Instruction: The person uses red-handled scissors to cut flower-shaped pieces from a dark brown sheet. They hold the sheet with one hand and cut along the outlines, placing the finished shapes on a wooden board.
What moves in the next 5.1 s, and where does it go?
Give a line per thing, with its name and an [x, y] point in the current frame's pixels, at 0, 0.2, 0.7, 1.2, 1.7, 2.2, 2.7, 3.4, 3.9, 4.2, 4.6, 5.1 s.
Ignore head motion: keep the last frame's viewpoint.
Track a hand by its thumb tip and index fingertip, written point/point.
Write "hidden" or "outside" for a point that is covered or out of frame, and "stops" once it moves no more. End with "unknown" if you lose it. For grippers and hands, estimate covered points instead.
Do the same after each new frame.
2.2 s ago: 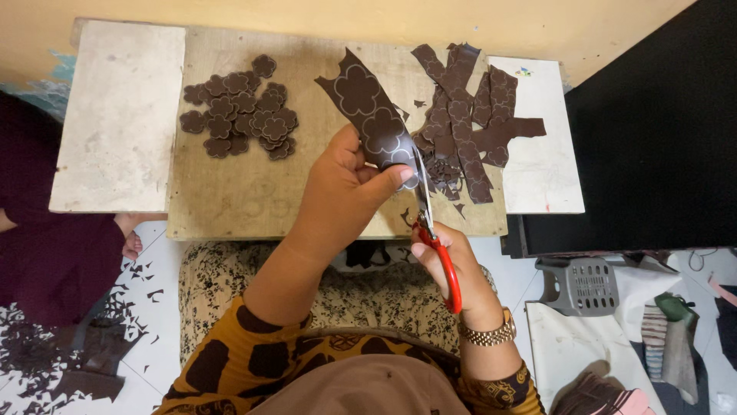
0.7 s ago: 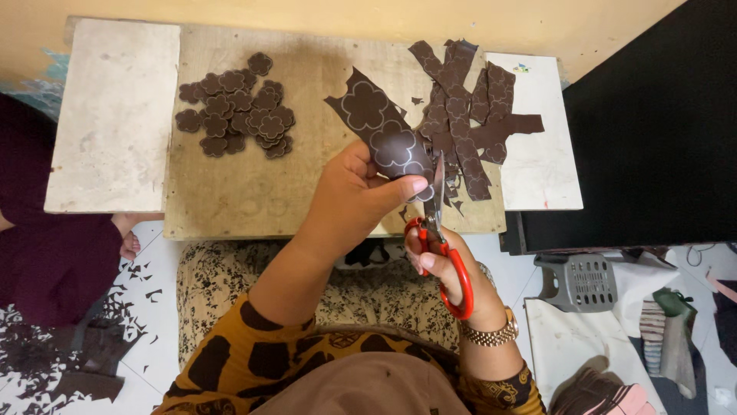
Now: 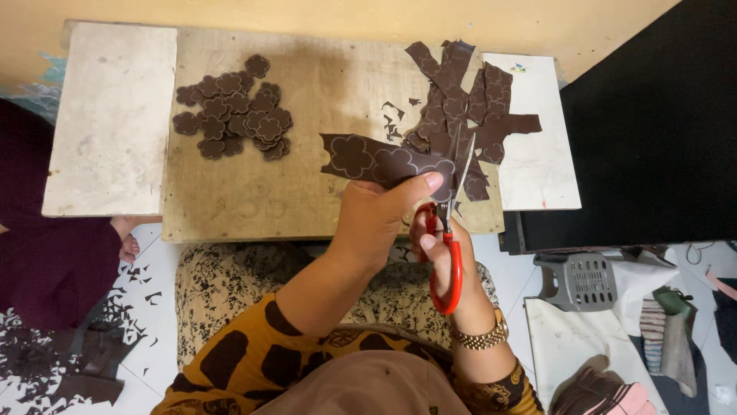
red-handled scissors: [447, 228] [447, 227] [439, 231] [434, 228] [431, 174] [431, 144] [435, 162] [432, 163] [430, 175] stops
brown strip with flower outlines: [386, 164] [383, 167] [372, 149] [375, 130] [367, 64] [373, 23] [397, 45] [423, 41] [440, 46] [435, 45] [438, 41] [441, 39]
left hand: [429, 183]/[424, 177] [428, 182]/[422, 179] [412, 178]/[408, 168] [403, 166]/[403, 154] [395, 100]/[399, 86] [412, 72]/[419, 78] [417, 90]/[422, 98] [406, 97]/[412, 79] [415, 104]/[418, 75] [417, 103]/[416, 75] stops
right hand: [425, 236]/[419, 235] [424, 238]/[422, 240] [418, 242]/[421, 249] [415, 238]/[417, 249] [412, 183]/[417, 204] [410, 158]/[409, 166] [417, 171]/[409, 174] [411, 176]/[404, 174] [407, 191]/[401, 186] [405, 192]/[402, 189] [410, 186]/[399, 189] [410, 187]/[404, 192]

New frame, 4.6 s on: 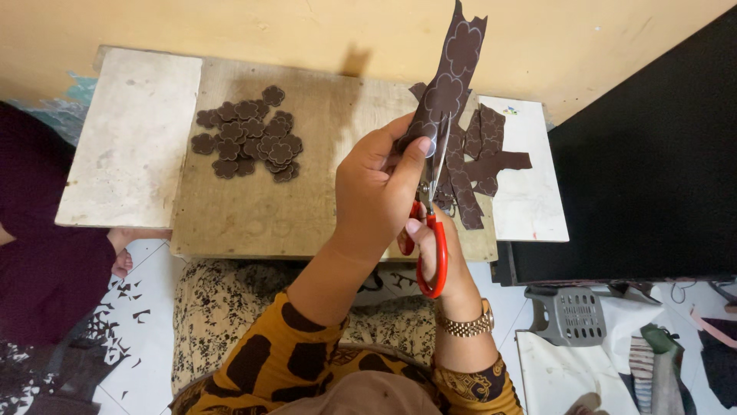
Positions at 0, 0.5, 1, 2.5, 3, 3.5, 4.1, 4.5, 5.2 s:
red-handled scissors: [430, 211] [431, 213] [430, 215] [433, 218] [436, 216] [438, 219] stops
brown strip with flower outlines: [444, 90] [447, 88] [446, 102] [454, 122] [456, 111] [446, 117] [435, 119] [430, 116] [437, 120]
left hand: [425, 142]/[423, 118] [427, 145]/[425, 122] [416, 147]/[414, 124] [419, 155]/[414, 128] [422, 156]/[413, 151] [423, 166]/[419, 166] [432, 169]/[424, 171] stops
right hand: [411, 221]/[400, 223] [411, 221]/[405, 226] [412, 229]/[412, 233] [416, 230]/[414, 237] [415, 228]/[411, 226] [419, 234]/[413, 245] [423, 227]/[417, 234] [425, 228]/[419, 228] [426, 233]/[412, 234]

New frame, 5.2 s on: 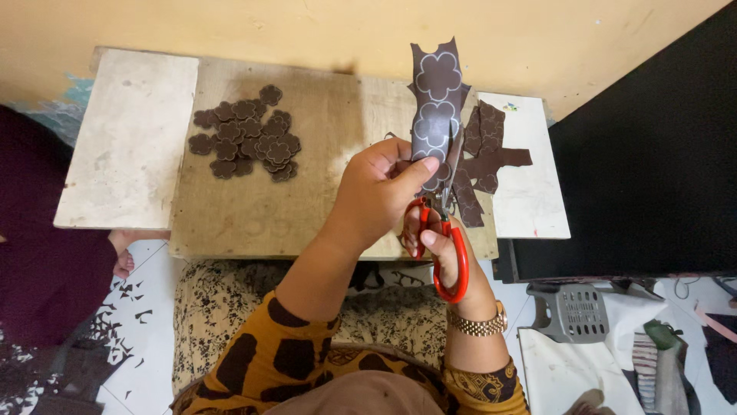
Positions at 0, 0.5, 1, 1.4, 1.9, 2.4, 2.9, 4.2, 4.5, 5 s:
brown strip with flower outlines: [435, 118] [436, 115] [432, 111] [433, 116] [439, 122] [457, 111] [466, 125] [461, 149] [462, 151] [472, 147]
left hand: [432, 163]/[427, 169] [430, 161]/[427, 166] [429, 157]/[429, 162] [422, 161]/[423, 162] [417, 156]/[420, 162] [432, 156]/[433, 155] [428, 155]/[428, 163] [419, 157]/[417, 163] [420, 157]/[418, 163] [425, 149]/[428, 152]

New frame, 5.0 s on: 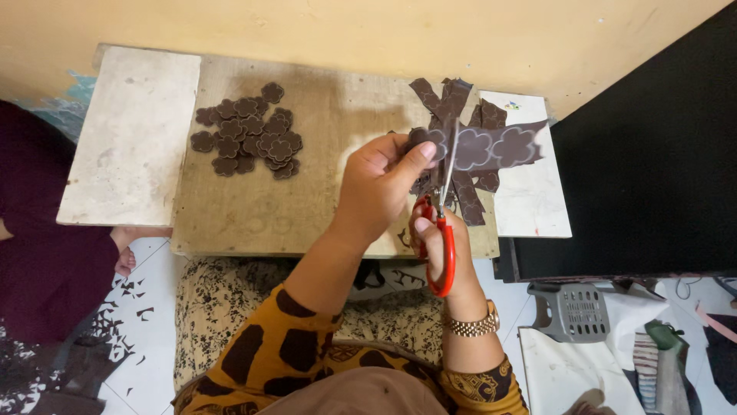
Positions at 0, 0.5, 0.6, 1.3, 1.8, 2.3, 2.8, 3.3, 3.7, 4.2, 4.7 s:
brown strip with flower outlines: [476, 148] [473, 172] [473, 173] [455, 194] [452, 199] [446, 207] [446, 202] [467, 144] [474, 145] [469, 146] [468, 149]
left hand: [428, 150]/[431, 152] [426, 155]/[425, 150] [424, 155]/[424, 153] [413, 159]/[411, 164] [412, 158]/[412, 163] [411, 165]/[402, 167] [414, 156]/[408, 149] [424, 173]/[424, 170] [429, 173]/[425, 172] stops
right hand: [421, 223]/[416, 228] [418, 227]/[413, 228] [418, 226]/[413, 229] [413, 231]/[417, 244] [410, 234]/[410, 239] [412, 238]/[407, 240] [415, 235]/[410, 235] [428, 232]/[417, 245] [422, 230]/[412, 235] [416, 233]/[411, 227] [421, 241]/[418, 239]

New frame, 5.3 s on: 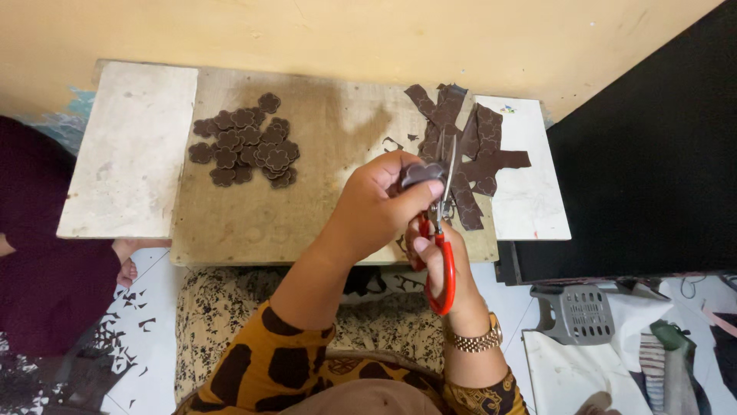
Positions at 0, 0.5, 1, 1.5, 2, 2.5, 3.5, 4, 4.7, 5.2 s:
red-handled scissors: [439, 228] [428, 228] [420, 230] [420, 227] [422, 228] [415, 233] [415, 234] [416, 231] [461, 213] [449, 206]
brown strip with flower outlines: [424, 198] [417, 193] [430, 186] [439, 185] [436, 187] [423, 194] [392, 207] [389, 209] [416, 214] [409, 212]
brown flower cutout: [421, 179] [403, 172] [398, 175] [405, 174] [401, 179] [387, 179] [387, 171] [385, 172] [407, 196] [277, 153]
left hand: [435, 183]/[434, 180] [410, 173]/[411, 169] [401, 172]/[410, 176] [408, 171]/[417, 174] [403, 176]/[410, 180] [391, 178]/[395, 188] [383, 169]/[396, 174] [381, 170]/[394, 175] [407, 196]/[404, 211] [298, 134]/[276, 136]
right hand: [418, 240]/[414, 245] [413, 241]/[409, 249] [403, 245]/[402, 257] [402, 241]/[396, 246] [404, 243]/[402, 252] [402, 249]/[407, 262] [402, 250]/[406, 265] [401, 243]/[412, 266] [415, 220]/[432, 227] [409, 215]/[424, 221]

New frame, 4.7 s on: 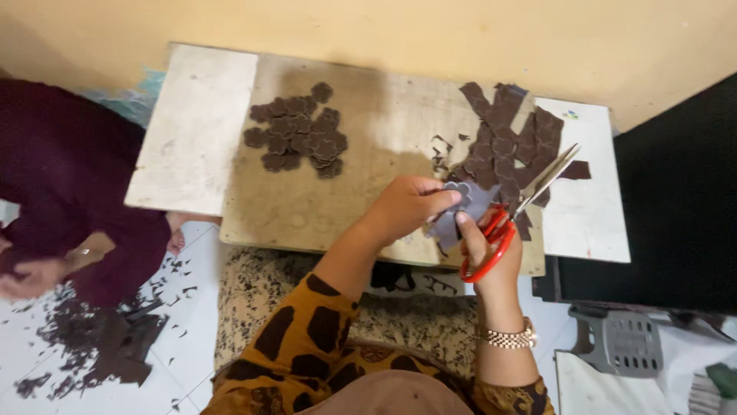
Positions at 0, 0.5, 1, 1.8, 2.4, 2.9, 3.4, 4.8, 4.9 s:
red-handled scissors: [511, 217] [499, 208] [516, 216] [550, 224] [557, 219] [482, 221] [475, 227] [466, 235] [464, 234]
brown strip with flower outlines: [463, 213] [454, 210] [461, 210] [455, 192] [477, 181] [449, 178] [453, 187] stops
brown flower cutout: [456, 194] [326, 140] hidden hidden hidden hidden hidden hidden hidden
left hand: [456, 194]/[451, 209] [349, 122]/[327, 122] [434, 172]/[423, 144] [453, 180]/[470, 168] [475, 193]/[491, 190] [450, 165]/[455, 169] [458, 169]/[463, 172] [453, 166]/[460, 169] [452, 167]/[459, 169]
right hand: [461, 219]/[478, 228] [455, 214]/[470, 221] [463, 217]/[481, 224] [491, 214]/[507, 222] [490, 216]/[507, 221] [449, 231]/[456, 238] [444, 239]/[442, 241] [443, 241]/[437, 240] [442, 242]/[435, 239]

